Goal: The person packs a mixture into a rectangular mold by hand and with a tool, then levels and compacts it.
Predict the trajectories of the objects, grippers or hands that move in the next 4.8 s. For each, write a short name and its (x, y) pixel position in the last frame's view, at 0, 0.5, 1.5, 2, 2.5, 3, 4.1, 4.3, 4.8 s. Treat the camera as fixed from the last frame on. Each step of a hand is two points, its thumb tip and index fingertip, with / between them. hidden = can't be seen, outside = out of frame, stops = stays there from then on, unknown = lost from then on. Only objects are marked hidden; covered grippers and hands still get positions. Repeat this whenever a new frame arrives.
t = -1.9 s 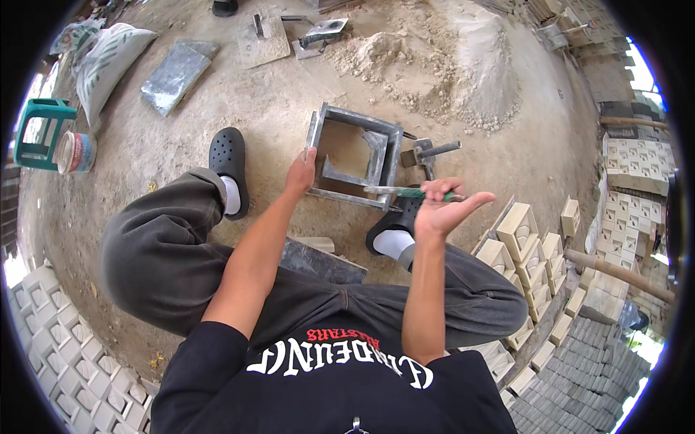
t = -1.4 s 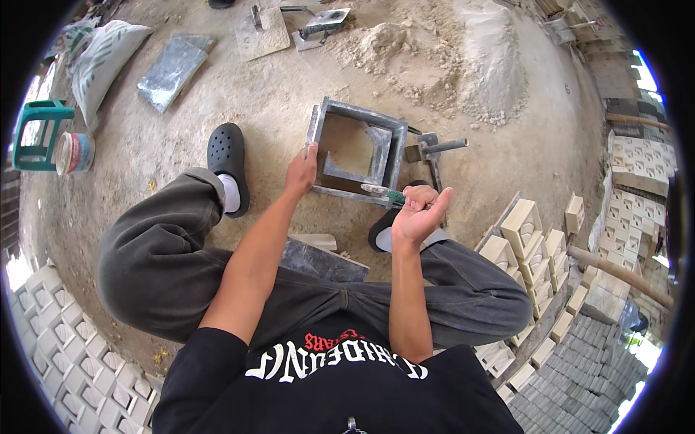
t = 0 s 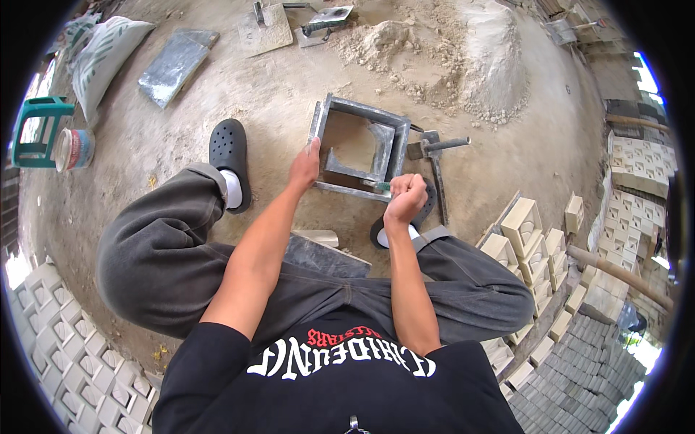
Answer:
green-handled metal tamping tool: (383, 187) (388, 190) (379, 191) (356, 181) (335, 178) (326, 178) (351, 179) (357, 183) (374, 187)
right hand: (421, 177)/(407, 194) (428, 179)/(413, 197) (419, 178)/(401, 195) (392, 168)/(374, 190) (370, 162)/(354, 184) (356, 161)/(343, 185) (394, 163)/(378, 187) (394, 162)/(381, 187) (415, 168)/(402, 191)

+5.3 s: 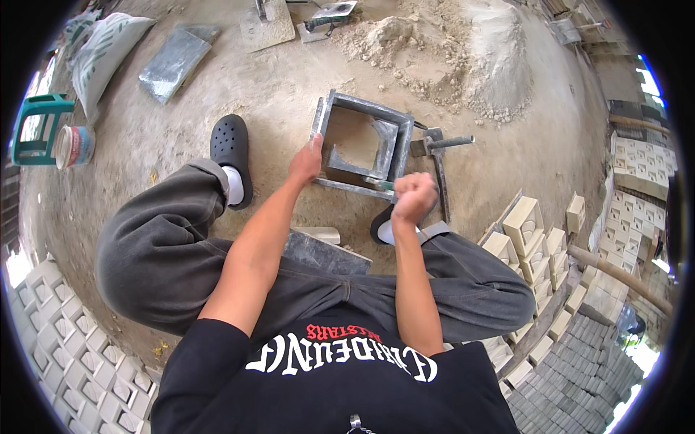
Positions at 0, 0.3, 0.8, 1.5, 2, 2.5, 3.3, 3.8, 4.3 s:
green-handled metal tamping tool: (387, 186) (387, 187) (393, 188) (384, 185) (382, 184) (373, 185) (383, 186) (362, 182) (353, 181)
right hand: (429, 170)/(414, 192) (430, 168)/(417, 189) (428, 170)/(417, 192) (424, 173)/(409, 193) (424, 170)/(408, 192) (414, 166)/(399, 188) (427, 171)/(409, 190) (396, 163)/(380, 184) (396, 163)/(382, 187)

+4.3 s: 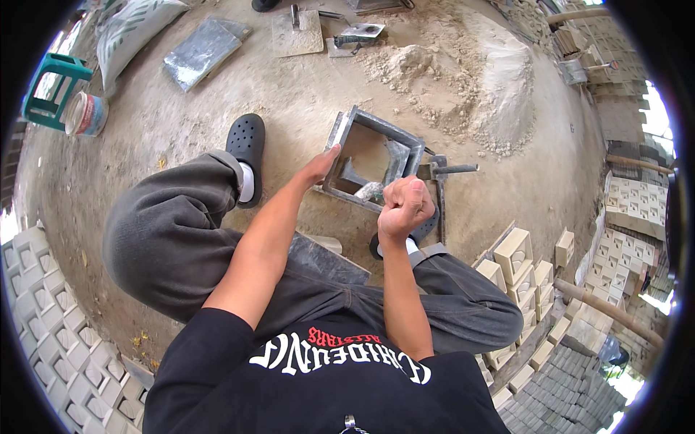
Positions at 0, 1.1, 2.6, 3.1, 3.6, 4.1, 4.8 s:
green-handled metal tamping tool: (375, 191) (347, 163) (357, 153) stops
left hand: (339, 144)/(339, 159) (341, 146)/(344, 162) (335, 145)/(339, 162) (331, 134)/(330, 147) (367, 114)/(362, 114) (359, 116)/(359, 112) (358, 116)/(360, 111)
right hand: (417, 180)/(400, 201) (346, 144)/(342, 169) (369, 133)/(364, 156) (369, 138)/(366, 162) (373, 143)/(369, 165) (364, 145)/(363, 168) (367, 138)/(366, 162)

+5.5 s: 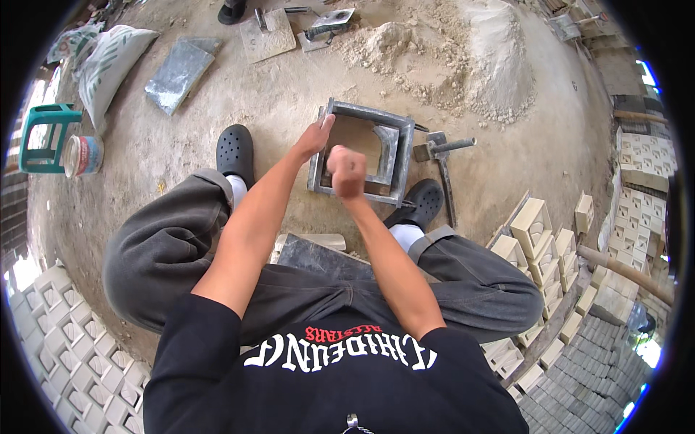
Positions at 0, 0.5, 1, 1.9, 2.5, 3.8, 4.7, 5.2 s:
green-handled metal tamping tool: (329, 163) (334, 164) (331, 170) (337, 176) (331, 172) (330, 168) (335, 155) (335, 144)
left hand: (332, 117)/(322, 114) (329, 128)/(332, 142) (328, 130)/(329, 144) (329, 129)/(327, 137) (329, 129)/(326, 137) (328, 126)/(327, 138) (326, 128)/(325, 137) (324, 129)/(326, 143)
right hand: (338, 146)/(338, 168) (342, 145)/(342, 169) (339, 149)/(338, 174) (332, 153)/(333, 175) (346, 147)/(342, 169) (344, 148)/(341, 173) (347, 131)/(339, 154) (356, 111)/(350, 139)

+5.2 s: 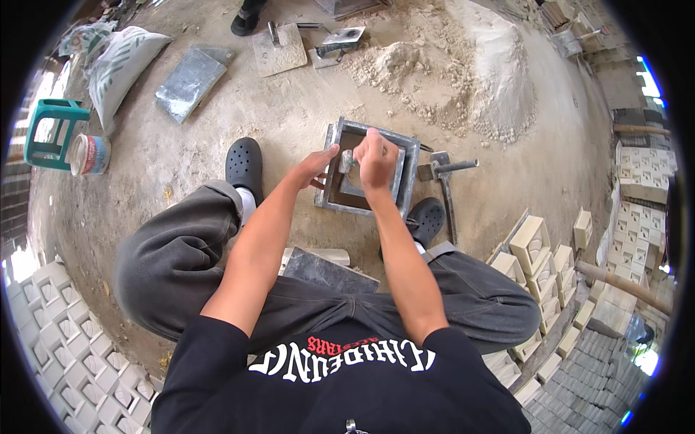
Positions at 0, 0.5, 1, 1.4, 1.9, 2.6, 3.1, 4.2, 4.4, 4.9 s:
green-handled metal tamping tool: (350, 159) (335, 167) (349, 188) (344, 191) (347, 197) (340, 196) (338, 195) (360, 198) (359, 202) (355, 195)
right hand: (371, 129)/(364, 155) (328, 153)/(327, 170) (340, 171)/(341, 193) (351, 176)/(351, 198) (371, 178)/(365, 204) (355, 188)/(354, 208) (354, 186)/(356, 208) (347, 184)/(353, 201) (343, 184)/(351, 203) (350, 180)/(358, 199)

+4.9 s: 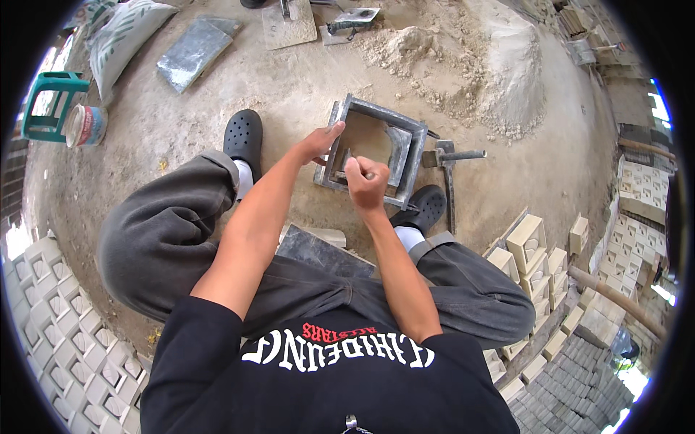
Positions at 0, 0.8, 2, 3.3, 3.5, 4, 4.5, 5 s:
green-handled metal tamping tool: (356, 176) (355, 180) (367, 175) (362, 184) (369, 183) (391, 186) (393, 187) (387, 188)
left hand: (345, 121)/(342, 135) (347, 122)/(343, 133) (343, 121)/(340, 130) (338, 121)/(333, 135) (342, 124)/(334, 135) (334, 135)/(330, 136) stops
right hand: (351, 160)/(359, 180) (353, 166)/(353, 185) (365, 158)/(363, 184) (367, 165)/(368, 186) (379, 165)/(379, 186) (408, 179)/(402, 201) stops

